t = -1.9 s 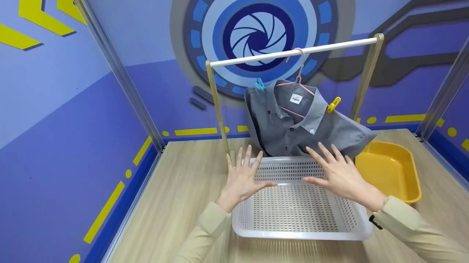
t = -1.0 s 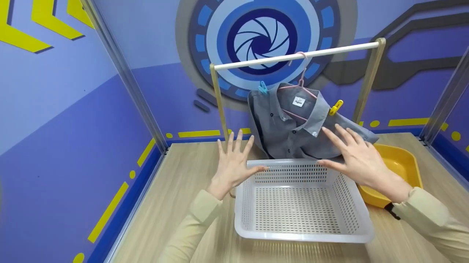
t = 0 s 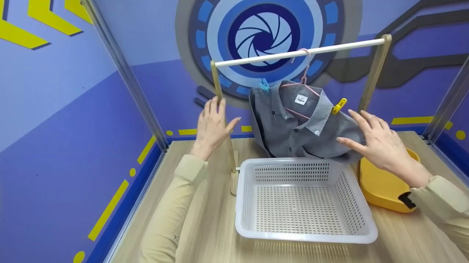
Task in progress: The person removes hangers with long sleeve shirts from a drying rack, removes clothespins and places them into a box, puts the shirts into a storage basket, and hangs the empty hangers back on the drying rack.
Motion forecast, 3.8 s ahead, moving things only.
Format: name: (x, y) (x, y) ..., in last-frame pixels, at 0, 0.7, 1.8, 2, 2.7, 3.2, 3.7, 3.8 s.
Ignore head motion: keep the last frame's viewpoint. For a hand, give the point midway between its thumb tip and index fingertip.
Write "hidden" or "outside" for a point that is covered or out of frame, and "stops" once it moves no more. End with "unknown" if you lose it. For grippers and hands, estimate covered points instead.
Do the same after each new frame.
left hand: (235, 112) (222, 106) (224, 109) stops

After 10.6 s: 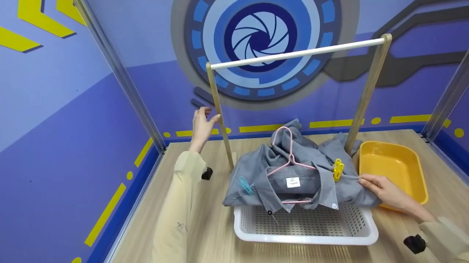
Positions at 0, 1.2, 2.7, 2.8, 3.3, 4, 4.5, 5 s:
blue clothespin: (245, 186) (247, 174) stops
left hand: (219, 115) (243, 177) (246, 182) stops
right hand: (360, 186) (361, 181) (358, 183) (358, 184) (357, 175) (343, 169) stops

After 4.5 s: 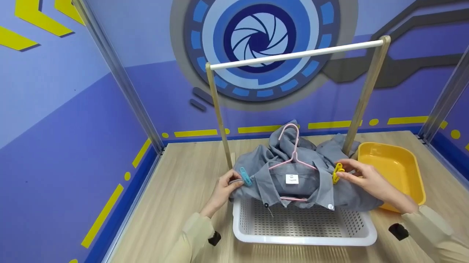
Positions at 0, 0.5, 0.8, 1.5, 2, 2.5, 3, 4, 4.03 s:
yellow clothespin: (337, 172) (337, 174) (337, 174) (340, 175) (347, 169) (358, 154) (368, 143) (374, 151) (374, 152)
right hand: (338, 172) (340, 173) (340, 173) (345, 173) (352, 167) (365, 154) (373, 144) (372, 155) (372, 156)

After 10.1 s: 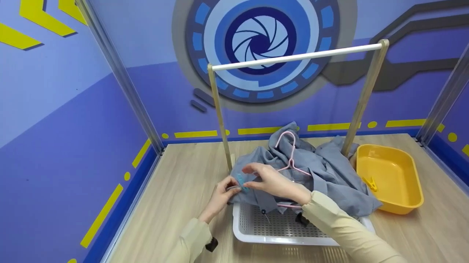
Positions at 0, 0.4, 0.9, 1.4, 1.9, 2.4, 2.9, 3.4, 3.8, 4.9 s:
blue clothespin: (242, 183) (242, 183) (241, 180) (245, 182) (247, 184) (247, 179) (253, 159) (275, 140) (307, 128) (360, 143)
right hand: (246, 180) (243, 181) (240, 184) (243, 183) (243, 180) (245, 175) (251, 161) (275, 142) (307, 131) (357, 144)

